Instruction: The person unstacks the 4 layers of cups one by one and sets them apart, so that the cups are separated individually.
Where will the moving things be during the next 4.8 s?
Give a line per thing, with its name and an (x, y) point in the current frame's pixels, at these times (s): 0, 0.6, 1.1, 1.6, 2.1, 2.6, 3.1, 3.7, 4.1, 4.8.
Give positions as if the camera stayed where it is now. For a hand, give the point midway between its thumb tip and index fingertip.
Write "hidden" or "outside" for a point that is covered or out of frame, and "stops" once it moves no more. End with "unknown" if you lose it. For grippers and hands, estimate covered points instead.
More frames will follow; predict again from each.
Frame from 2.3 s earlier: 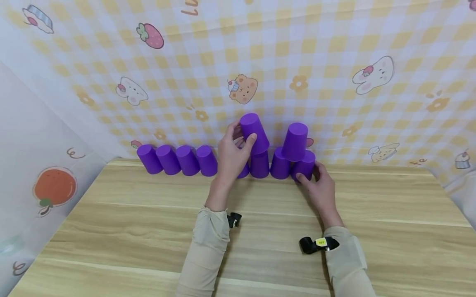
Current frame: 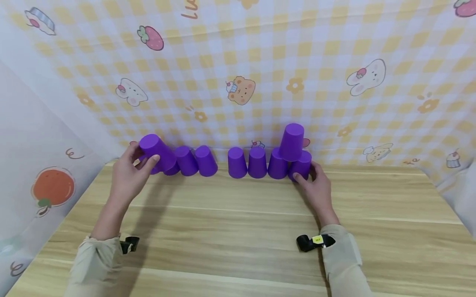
purple plastic cup: (157, 153) (146, 159) (141, 161) (140, 163) (139, 166) (140, 168) (140, 169) (142, 173) stops
left hand: (149, 150) (134, 156) (129, 159) (128, 161) (128, 164) (127, 166) (128, 166) (130, 169) (129, 172) (131, 175)

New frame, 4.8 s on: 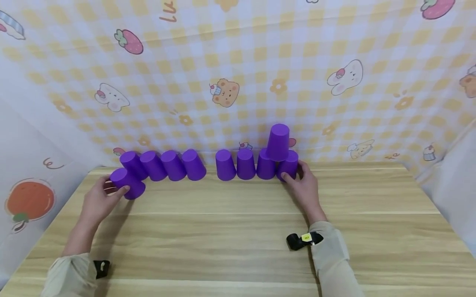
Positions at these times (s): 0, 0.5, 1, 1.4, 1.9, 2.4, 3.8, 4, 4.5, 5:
purple plastic cup: (278, 142) (278, 142) (278, 142) (278, 142) (278, 142) (278, 142) (277, 142) (275, 142) (265, 140) (250, 141)
left hand: (116, 183) (116, 185) (112, 161) (172, 152) (246, 141) (264, 136) (276, 132) (274, 132) (264, 132) (246, 133)

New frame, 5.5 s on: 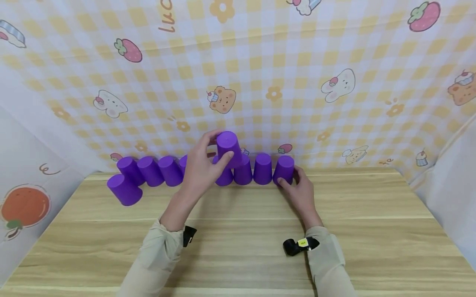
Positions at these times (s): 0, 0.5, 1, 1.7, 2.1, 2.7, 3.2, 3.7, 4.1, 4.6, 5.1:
purple plastic cup: (229, 149) (208, 155) (192, 160) (180, 169) (176, 172) (170, 181) (165, 185) (162, 187) (159, 188) (156, 187) (154, 187)
left hand: (224, 142) (200, 147) (184, 153) (170, 163) (167, 167) (161, 175) (156, 179) (152, 182) (147, 182) (145, 182) (142, 181)

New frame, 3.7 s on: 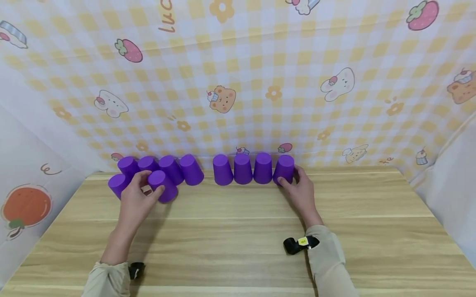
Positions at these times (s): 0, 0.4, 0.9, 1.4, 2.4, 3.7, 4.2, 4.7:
purple plastic cup: (163, 186) (159, 187) (157, 187) (154, 186) (151, 187) stops
left hand: (153, 181) (148, 182) (145, 182) (143, 181) (137, 182) (130, 177) (148, 169) (189, 168)

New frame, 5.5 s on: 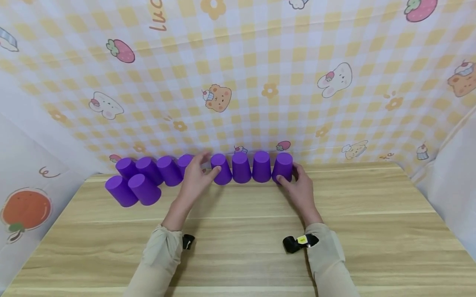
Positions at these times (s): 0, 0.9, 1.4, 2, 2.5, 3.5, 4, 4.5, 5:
purple plastic cup: (222, 169) (221, 169) (219, 169) (216, 171) (212, 173) (198, 180) (188, 184) (176, 185) (172, 186)
left hand: (211, 160) (217, 158) (215, 159) (212, 162) (209, 165) (193, 173) (183, 176) (171, 176) (165, 178)

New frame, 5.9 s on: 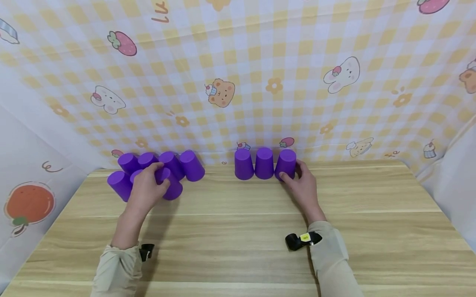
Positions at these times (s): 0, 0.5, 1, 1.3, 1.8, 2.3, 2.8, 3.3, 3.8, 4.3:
left hand: (159, 173) (161, 170) (183, 164) (202, 163) (231, 158) (240, 155) (239, 155) (237, 156) stops

